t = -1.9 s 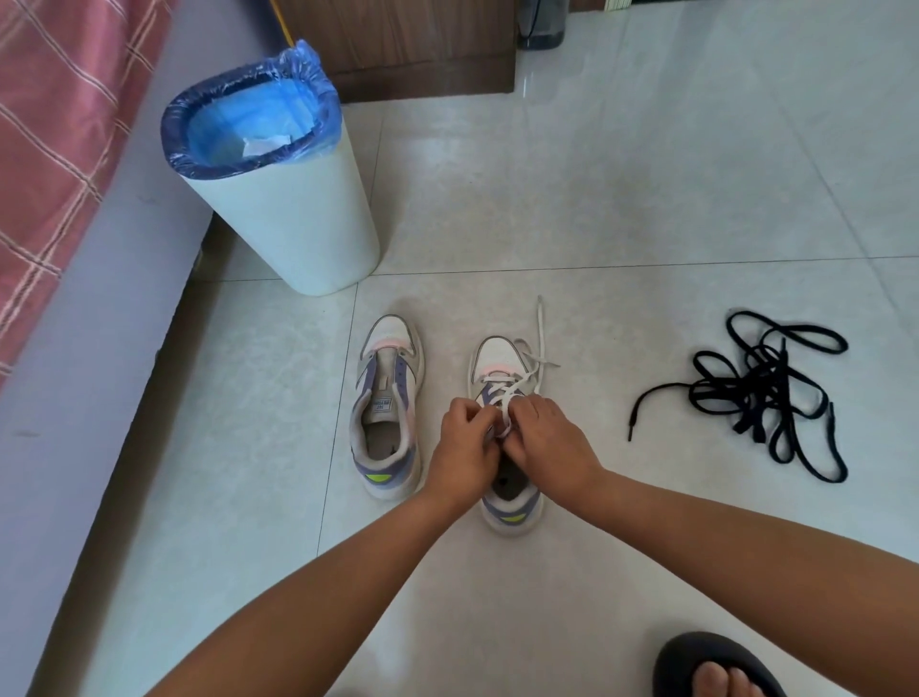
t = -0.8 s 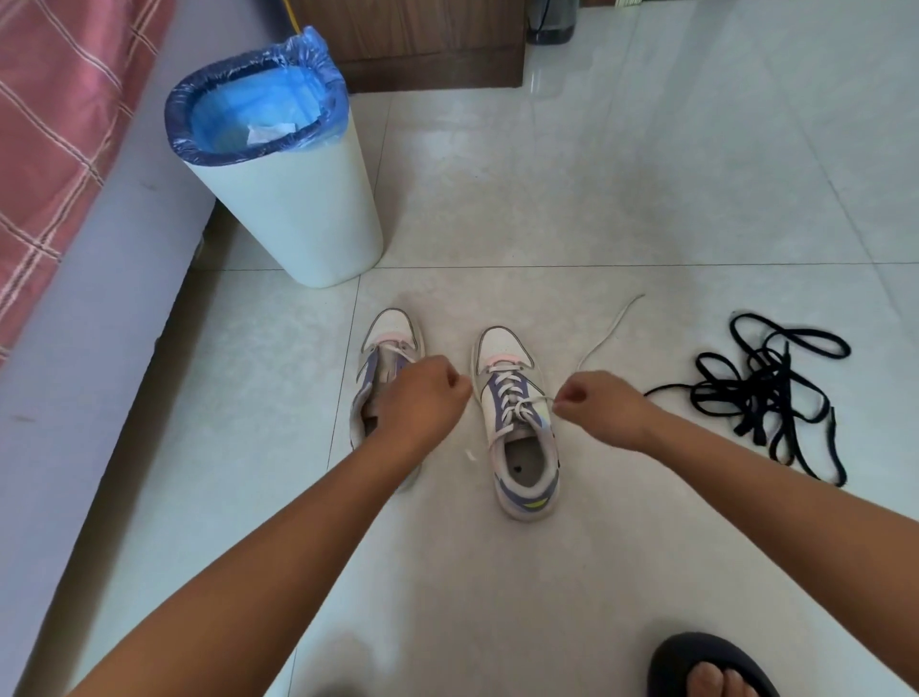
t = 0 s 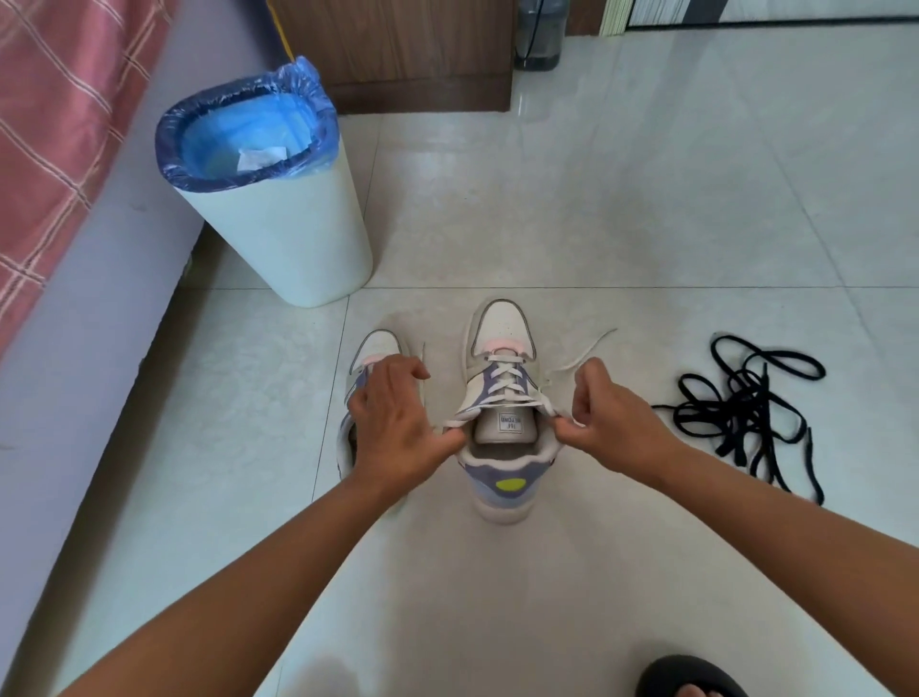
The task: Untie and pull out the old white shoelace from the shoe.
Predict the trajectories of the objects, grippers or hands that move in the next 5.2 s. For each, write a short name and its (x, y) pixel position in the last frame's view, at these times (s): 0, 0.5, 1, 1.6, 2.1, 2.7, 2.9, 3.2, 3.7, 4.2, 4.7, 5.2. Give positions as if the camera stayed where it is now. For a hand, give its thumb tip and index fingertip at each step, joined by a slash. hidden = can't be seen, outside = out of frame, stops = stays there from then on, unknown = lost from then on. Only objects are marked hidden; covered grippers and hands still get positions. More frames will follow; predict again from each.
white and purple sneaker: (505, 411) (509, 485) (508, 485) (521, 490) (529, 478) (532, 480) (532, 479) (541, 475) (547, 477) (543, 476) stops
white shoelace: (505, 382) (506, 449) (506, 451) (509, 461) (517, 448) (517, 449) (520, 450) (526, 442) (536, 436) stops
left hand: (461, 422)/(421, 371) (502, 468)/(481, 481) (492, 454)/(485, 451) (495, 480)/(492, 498) (494, 458)/(492, 474) (482, 452)/(479, 482) (509, 473)/(512, 494) (409, 389)/(411, 380) (465, 392)/(451, 398) (524, 505)/(512, 504) (500, 514)/(510, 505) (492, 514)/(503, 503)
right hand: (547, 418)/(577, 399) (536, 477)/(545, 470) (511, 482)/(539, 480) (536, 483)/(559, 482) (543, 476)/(564, 473) (544, 475)/(566, 473) (546, 475)/(566, 472) (556, 476)/(575, 473) (558, 474)/(585, 475) (574, 451)/(577, 439) (580, 429)/(594, 436) (585, 423)/(595, 441)

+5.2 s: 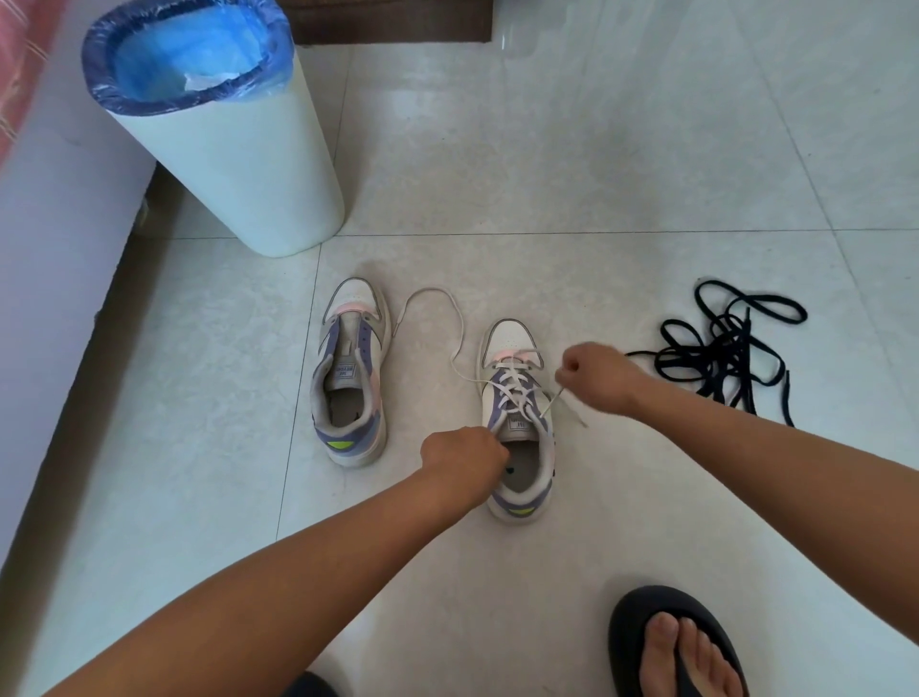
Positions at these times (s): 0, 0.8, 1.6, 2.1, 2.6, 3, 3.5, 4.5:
white and purple sneaker: (517, 421) (540, 384) (512, 412) (505, 419) (505, 403) (495, 433) (510, 429) (510, 429)
white shoelace: (518, 385) (552, 348) (514, 374) (506, 380) (505, 390) (500, 411) (504, 415) (500, 398)
left hand: (469, 461)/(482, 450) (457, 423)/(466, 418) (479, 436)/(473, 416) (503, 408)/(478, 404) (476, 421)/(468, 419) (504, 432)/(480, 433) (496, 420)/(485, 435) (460, 412)/(448, 412)
right hand: (564, 369)/(573, 387) (611, 265)/(604, 286) (639, 209)/(649, 208) (507, 411)/(515, 346) (545, 407)/(553, 384) (517, 425)/(533, 431) (520, 420)/(533, 433) (562, 418)/(558, 404)

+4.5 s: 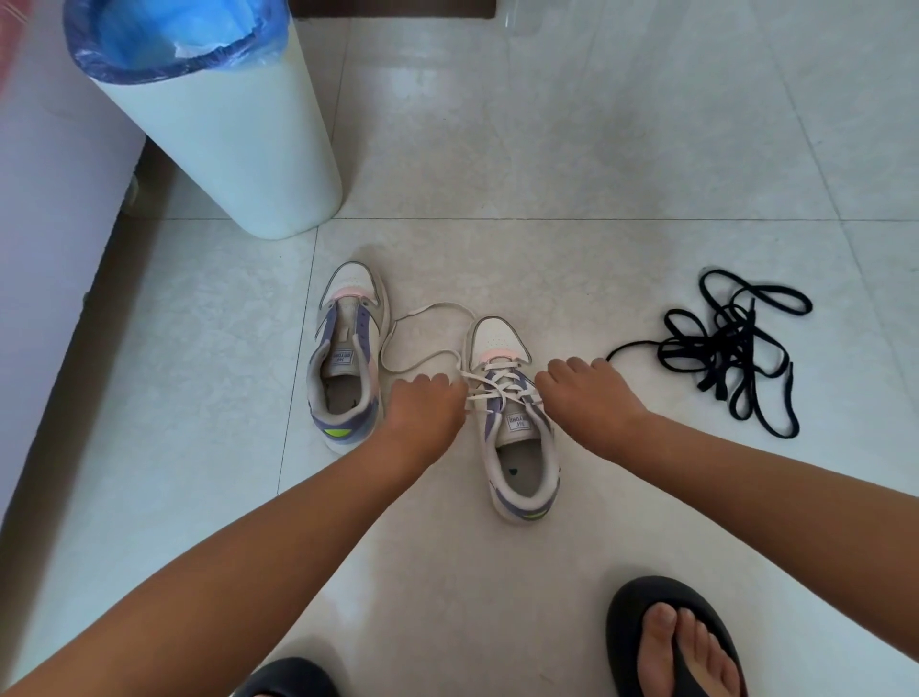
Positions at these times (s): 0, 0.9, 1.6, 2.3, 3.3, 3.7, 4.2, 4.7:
white shoelace: (501, 387) (507, 380) (525, 376) (528, 373) (520, 376) (519, 373) (513, 379) (503, 375)
left hand: (460, 400)/(447, 401) (481, 392)/(484, 430) (418, 409)/(412, 412) (515, 386)/(510, 404) (513, 384)/(502, 421) (517, 390)/(501, 411) (492, 405)/(475, 372) (458, 408)/(487, 379)
right hand: (564, 408)/(559, 393) (539, 384)/(557, 404) (625, 366)/(631, 364) (555, 377)/(564, 385) (542, 383)/(555, 396) (561, 362)/(581, 360) (543, 410)/(539, 380) (561, 423)/(537, 398)

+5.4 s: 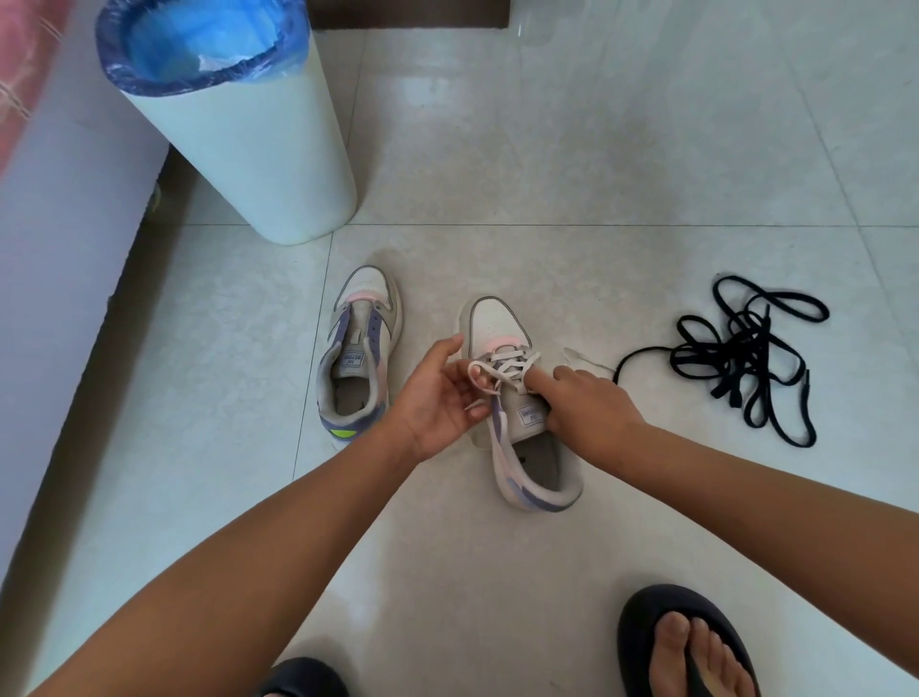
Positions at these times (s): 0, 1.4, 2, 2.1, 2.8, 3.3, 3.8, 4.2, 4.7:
white and purple sneaker: (517, 405) (534, 424) (515, 423) (515, 422) (528, 425) (560, 429) (575, 425) (560, 424) (549, 417)
white shoelace: (504, 369) (529, 383) (515, 384) (515, 384) (519, 382) (536, 385) (563, 370) (556, 370) (549, 364)
left hand: (470, 337)/(485, 371) (510, 428)/(500, 422) (489, 427)/(484, 430) (504, 422)/(487, 430) (475, 368)/(478, 354) (412, 324)/(398, 310) (395, 271)/(391, 270) (549, 412)/(516, 397) (514, 440)/(504, 430)
right hand: (551, 396)/(530, 376) (576, 348)/(581, 376) (696, 219)/(691, 233) (644, 249)/(633, 272) (546, 419)/(556, 398) (581, 421)/(591, 400) (588, 428)/(606, 413) (563, 386)/(580, 385) (603, 372)/(580, 340)

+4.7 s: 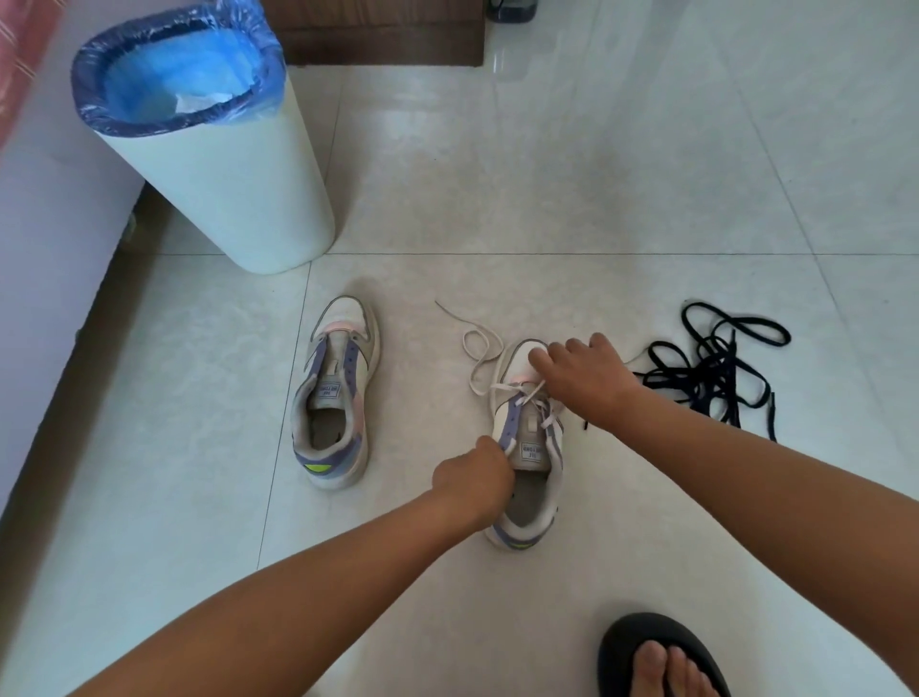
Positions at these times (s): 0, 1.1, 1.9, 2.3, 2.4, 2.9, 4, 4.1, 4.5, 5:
white and purple sneaker: (526, 444) (465, 450) (483, 443) (487, 442) (487, 441) (487, 437) (490, 430) stops
white shoelace: (523, 394) (462, 389) (462, 389) (474, 390) (476, 389) (481, 382) (482, 376) (483, 375) (486, 375) (492, 374)
left hand: (491, 469)/(481, 459) (454, 431)/(433, 427) (448, 424)/(450, 407) (466, 391)/(453, 408) (469, 392)/(455, 410) (457, 404)/(450, 387) (470, 373)/(463, 391) (457, 372)/(450, 378) (458, 381)/(459, 400) (431, 388)/(435, 412)
right hand: (578, 398)/(554, 367) (494, 335)/(509, 295) (514, 416)/(501, 396) (490, 394)/(504, 403) (490, 393)/(504, 403) (513, 405)/(510, 383) (502, 373)/(514, 388) (511, 375)/(524, 388) (516, 373)/(527, 394) (546, 371)/(555, 407)

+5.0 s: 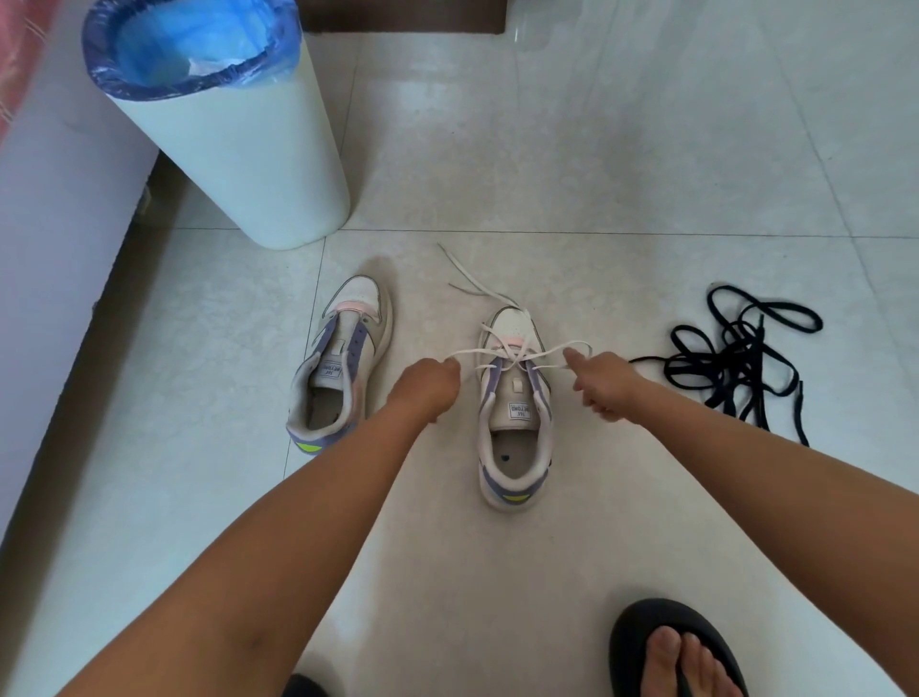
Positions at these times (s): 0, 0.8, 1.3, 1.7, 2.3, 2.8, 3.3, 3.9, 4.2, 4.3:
white and purple sneaker: (513, 408) (513, 408) (513, 408) (513, 408) (513, 408) (476, 404) (500, 417) (513, 423) stops
white shoelace: (513, 354) (511, 353) (512, 346) (511, 354) (508, 360) (484, 353) (477, 366) (498, 370) (495, 378) (486, 377)
left hand: (446, 368)/(450, 392) (421, 384)/(418, 387) (488, 355)/(485, 372) (413, 387)/(417, 375) (480, 361)/(484, 381) (396, 391)/(403, 384) (395, 400)/(404, 398) (475, 372)/(472, 356) (471, 377)/(462, 365) (471, 382)/(459, 377)
right hand: (564, 354)/(573, 390) (619, 371)/(626, 374) (533, 352)/(546, 368) (629, 361)/(622, 352) (529, 359)/(538, 376) (606, 354)/(614, 366) (507, 380)/(506, 363) (510, 386)/(514, 378) (505, 383)/(504, 380) (500, 385)/(498, 383)

